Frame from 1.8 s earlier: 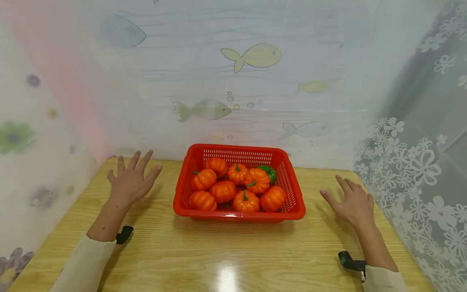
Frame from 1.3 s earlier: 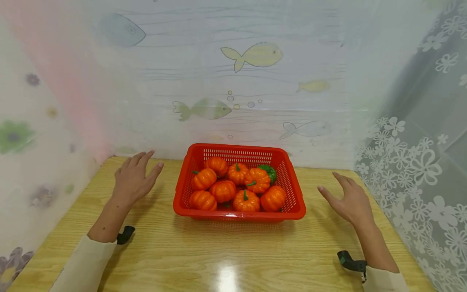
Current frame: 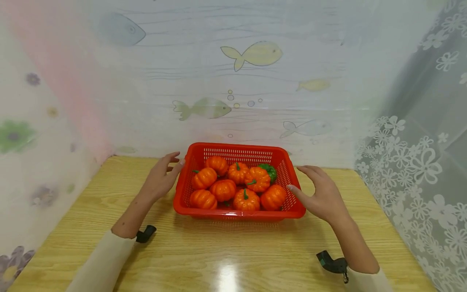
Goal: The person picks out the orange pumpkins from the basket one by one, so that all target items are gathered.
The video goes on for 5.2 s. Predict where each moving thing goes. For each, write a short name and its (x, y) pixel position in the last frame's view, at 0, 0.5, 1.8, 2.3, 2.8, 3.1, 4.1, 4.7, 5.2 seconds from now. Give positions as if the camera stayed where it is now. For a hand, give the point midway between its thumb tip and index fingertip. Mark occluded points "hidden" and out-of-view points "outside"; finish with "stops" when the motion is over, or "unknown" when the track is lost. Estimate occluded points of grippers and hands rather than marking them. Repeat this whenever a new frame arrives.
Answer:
small orange pumpkin: (274, 197) (274, 197) (272, 196) (275, 192) (283, 183) (290, 178) (310, 168) (307, 172) (305, 176)
right hand: (290, 178) (276, 180) (268, 194) (269, 190) (276, 180) (281, 172) (302, 164) (304, 170) (301, 173)

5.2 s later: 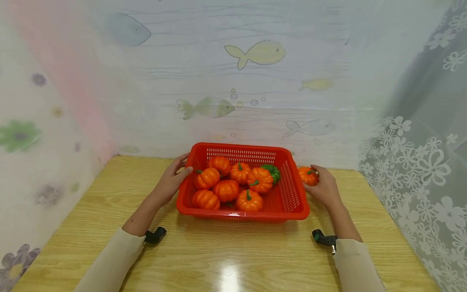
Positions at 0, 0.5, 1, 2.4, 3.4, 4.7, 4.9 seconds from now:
small orange pumpkin: (260, 180) (260, 180) (260, 180) (260, 180) (263, 175) (305, 161) (311, 161)
right hand: (304, 174) (304, 174) (304, 166) (259, 179) (262, 175) (304, 159) (310, 160)

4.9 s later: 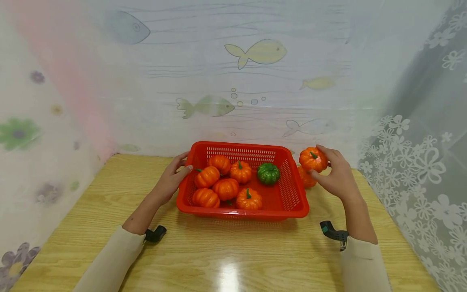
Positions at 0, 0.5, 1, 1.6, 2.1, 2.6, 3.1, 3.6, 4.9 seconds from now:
small orange pumpkin: (313, 160) (326, 163) (330, 171) (328, 177) stops
right hand: (311, 159) (324, 161) (329, 169) (329, 175) (330, 174) (324, 163) (309, 159) (288, 163) (246, 193)

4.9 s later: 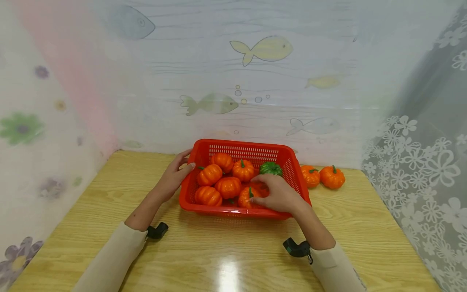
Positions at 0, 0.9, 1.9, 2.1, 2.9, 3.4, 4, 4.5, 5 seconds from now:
small orange pumpkin: (250, 198) (252, 197) (274, 182) (282, 178) (312, 167) (332, 162) (348, 161) (358, 164) (361, 171)
right hand: (249, 192) (250, 197) (270, 180) (279, 176) (310, 163) (331, 158) (349, 157) (361, 161) (366, 170)

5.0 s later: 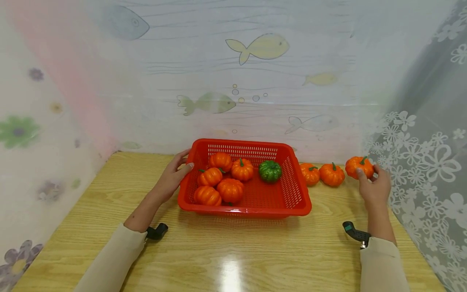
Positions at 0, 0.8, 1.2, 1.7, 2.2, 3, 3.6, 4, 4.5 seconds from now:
small orange pumpkin: (359, 168) (354, 175) (354, 175) (350, 172) stops
right hand: (366, 167) (361, 174) (361, 173) (364, 164) (350, 145) (290, 153) (248, 170) (232, 180) (224, 186)

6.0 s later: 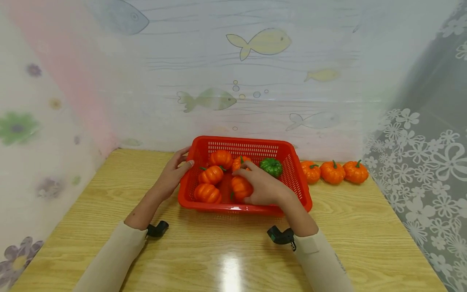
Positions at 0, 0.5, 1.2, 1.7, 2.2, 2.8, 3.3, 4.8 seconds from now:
small orange pumpkin: (242, 187) (248, 178) (265, 181) (283, 182) (304, 180) (322, 183) (324, 187) (320, 196)
right hand: (234, 188) (244, 177) (264, 181) (283, 181) (302, 181) (321, 183) (323, 186) (321, 191)

